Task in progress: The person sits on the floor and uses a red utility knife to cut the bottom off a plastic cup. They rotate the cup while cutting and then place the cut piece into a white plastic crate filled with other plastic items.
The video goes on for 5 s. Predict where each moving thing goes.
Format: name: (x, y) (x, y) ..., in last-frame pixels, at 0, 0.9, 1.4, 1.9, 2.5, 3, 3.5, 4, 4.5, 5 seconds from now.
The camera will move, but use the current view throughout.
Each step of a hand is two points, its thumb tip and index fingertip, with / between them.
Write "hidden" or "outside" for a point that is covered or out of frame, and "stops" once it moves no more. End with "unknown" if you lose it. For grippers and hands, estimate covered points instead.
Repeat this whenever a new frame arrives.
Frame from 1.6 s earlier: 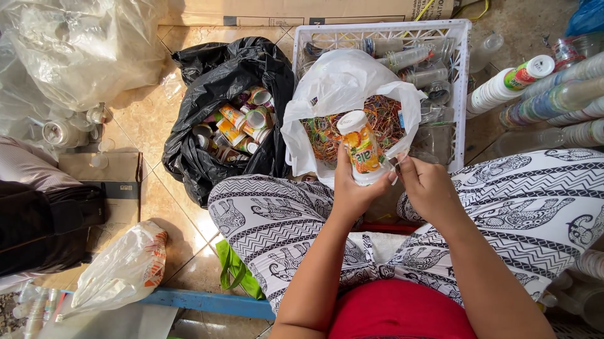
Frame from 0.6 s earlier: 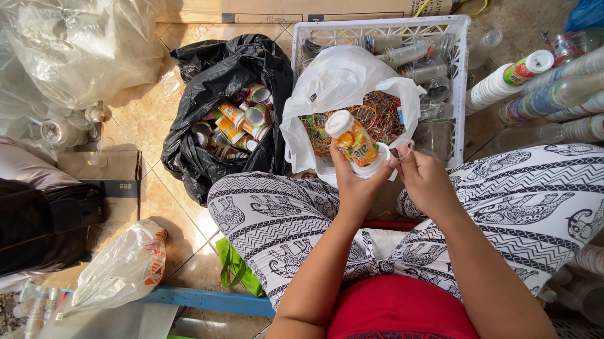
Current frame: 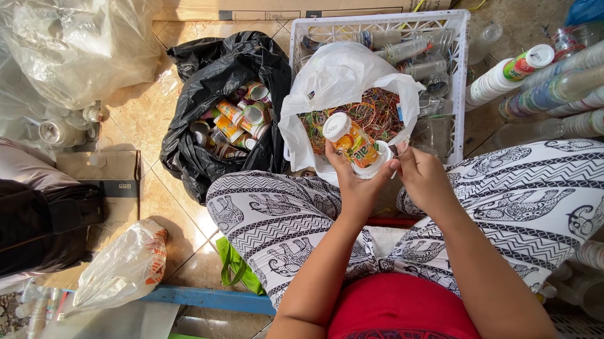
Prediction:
orange-labelled white plastic cup: (355, 144) (359, 145) (357, 143) (369, 141) (360, 139) (357, 139) (352, 140) (354, 140) (348, 138) (347, 138)
red utility knife: (397, 160) (397, 161) (399, 161) (400, 161) (397, 163) (395, 163) (393, 165) (394, 166) (400, 174) (395, 184)
left hand: (396, 164)/(328, 138) (398, 176)/(336, 134) (382, 169)/(338, 134) (391, 177)/(341, 126) (385, 168)/(336, 127) (383, 166)/(336, 133) (379, 166)/(331, 132) (381, 167)/(331, 132) (370, 165)/(328, 133) (368, 163)/(331, 134)
right hand: (402, 145)/(397, 179) (400, 148)/(400, 181) (403, 146)/(405, 182) (408, 146)/(407, 184) (402, 152)/(403, 187) (400, 151)/(401, 187) (399, 153)/(399, 188) (399, 153)/(400, 188) (401, 150)/(396, 182) (385, 150)/(390, 184)

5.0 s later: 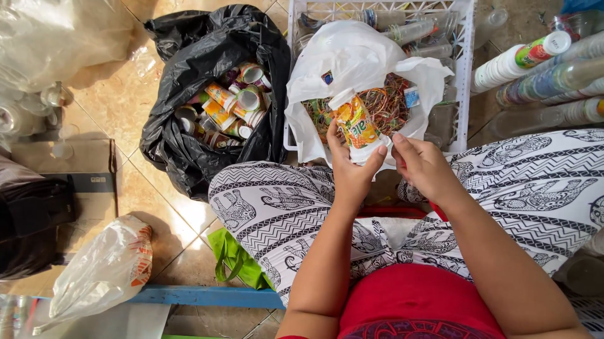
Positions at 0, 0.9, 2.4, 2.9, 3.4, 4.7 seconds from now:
orange-labelled white plastic cup: (356, 124) (343, 129) (360, 162) (361, 165) (347, 160) (352, 160)
red utility knife: (408, 171) (452, 159) (439, 183) (436, 178) (428, 179) (434, 174)
left hand: (381, 151)/(336, 120) (360, 160)/(350, 128) (405, 151)/(368, 134) (399, 154)/(365, 139) (377, 151)/(346, 139) (389, 163)/(353, 137)
right hand: (397, 137)/(403, 172) (446, 126)/(431, 149) (418, 191)/(404, 166) (413, 185)/(407, 159) (400, 181)/(398, 158) (406, 179)/(404, 156)

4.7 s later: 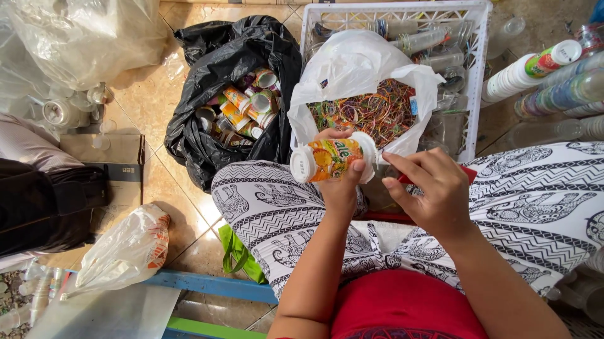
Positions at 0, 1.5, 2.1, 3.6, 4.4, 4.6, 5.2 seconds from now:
orange-labelled white plastic cup: (333, 158) (343, 166) (338, 171) (332, 151) (328, 161) (335, 165) (341, 148)
left hand: (365, 163)/(338, 137) (370, 183)/(352, 153) (364, 188)/(346, 161) (347, 160)/(324, 126) (351, 165)/(299, 126) (363, 169)/(301, 147) (364, 159)/(306, 125)

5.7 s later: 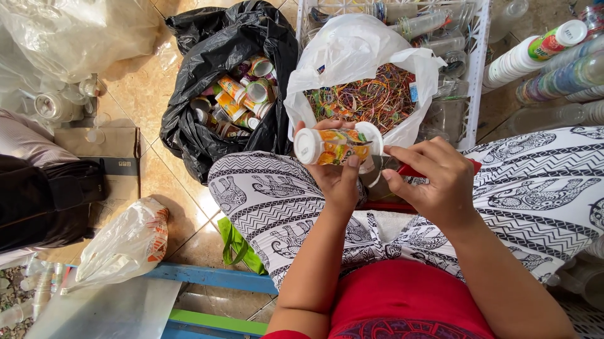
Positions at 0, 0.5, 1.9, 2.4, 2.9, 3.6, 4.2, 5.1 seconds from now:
orange-labelled white plastic cup: (338, 147) (337, 148) (334, 157) (328, 155) (323, 151) (327, 139) (328, 132) (350, 146)
red utility knife: (413, 169) (414, 181) (416, 172) (412, 172) (405, 170) (405, 158) (403, 157) (417, 162)
left hand: (359, 154)/(297, 122) (357, 155)/(298, 123) (356, 166)/(286, 137) (350, 167)/(284, 136) (343, 158)/(285, 126) (344, 147)/(296, 117) (338, 135)/(300, 116) (370, 155)/(316, 126)
right hand: (385, 170)/(389, 153) (382, 181)/(388, 167) (383, 176)/(392, 144) (380, 175)/(390, 146) (372, 174)/(379, 144) (377, 163)/(379, 128) (376, 151)/(374, 158) (384, 163)/(391, 156)

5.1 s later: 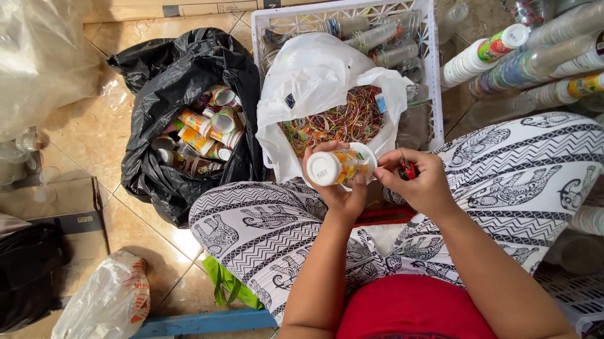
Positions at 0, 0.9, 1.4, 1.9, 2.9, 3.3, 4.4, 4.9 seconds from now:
orange-labelled white plastic cup: (342, 165) (359, 180) (365, 193) (359, 192) (351, 202) (354, 200) (355, 214) (374, 217)
red utility knife: (408, 169) (417, 189) (414, 191) (406, 191) (404, 194) (408, 195) (431, 194) (438, 196)
left hand: (362, 171)/(304, 150) (384, 189)/(313, 165) (398, 189)/(323, 175) (384, 191)/(316, 177) (380, 205)/(309, 182) (384, 207)/(316, 178) (388, 221)/(322, 198) (402, 226)/(343, 190)
right hand: (376, 175)/(381, 167) (392, 182)/(408, 191) (387, 186)/(406, 190) (383, 185)/(401, 191) (381, 190)/(391, 194) (384, 190)/(395, 194) (398, 199)/(389, 197) (416, 202)/(411, 209)

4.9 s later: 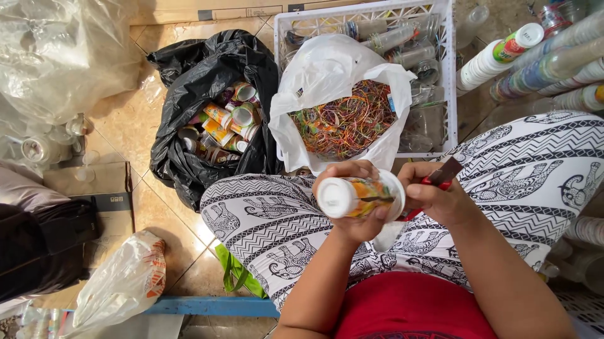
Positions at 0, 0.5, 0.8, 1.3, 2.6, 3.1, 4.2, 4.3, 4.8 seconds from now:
orange-labelled white plastic cup: (361, 197) (314, 193) (307, 173) (396, 153) (433, 148) (412, 167) (426, 170) stops
red utility knife: (431, 186) (417, 140) (420, 166) (450, 223) (494, 248) (483, 255) (500, 221) (504, 220) (502, 214)
left hand: (388, 208)/(333, 169) (332, 203)/(281, 165) (309, 174)/(291, 146) (386, 139)/(403, 131) (453, 152)/(417, 112) (422, 174)/(405, 138) (431, 171)/(429, 149) (432, 169)/(426, 148) (435, 172)/(421, 148)
right hand: (409, 191)/(405, 199) (391, 137)/(397, 108) (401, 139)/(402, 124) (459, 174)/(439, 168) (486, 193)/(467, 220) (464, 203)/(452, 234) (459, 214)/(460, 209) (464, 208)/(466, 204) (465, 205)/(471, 203)

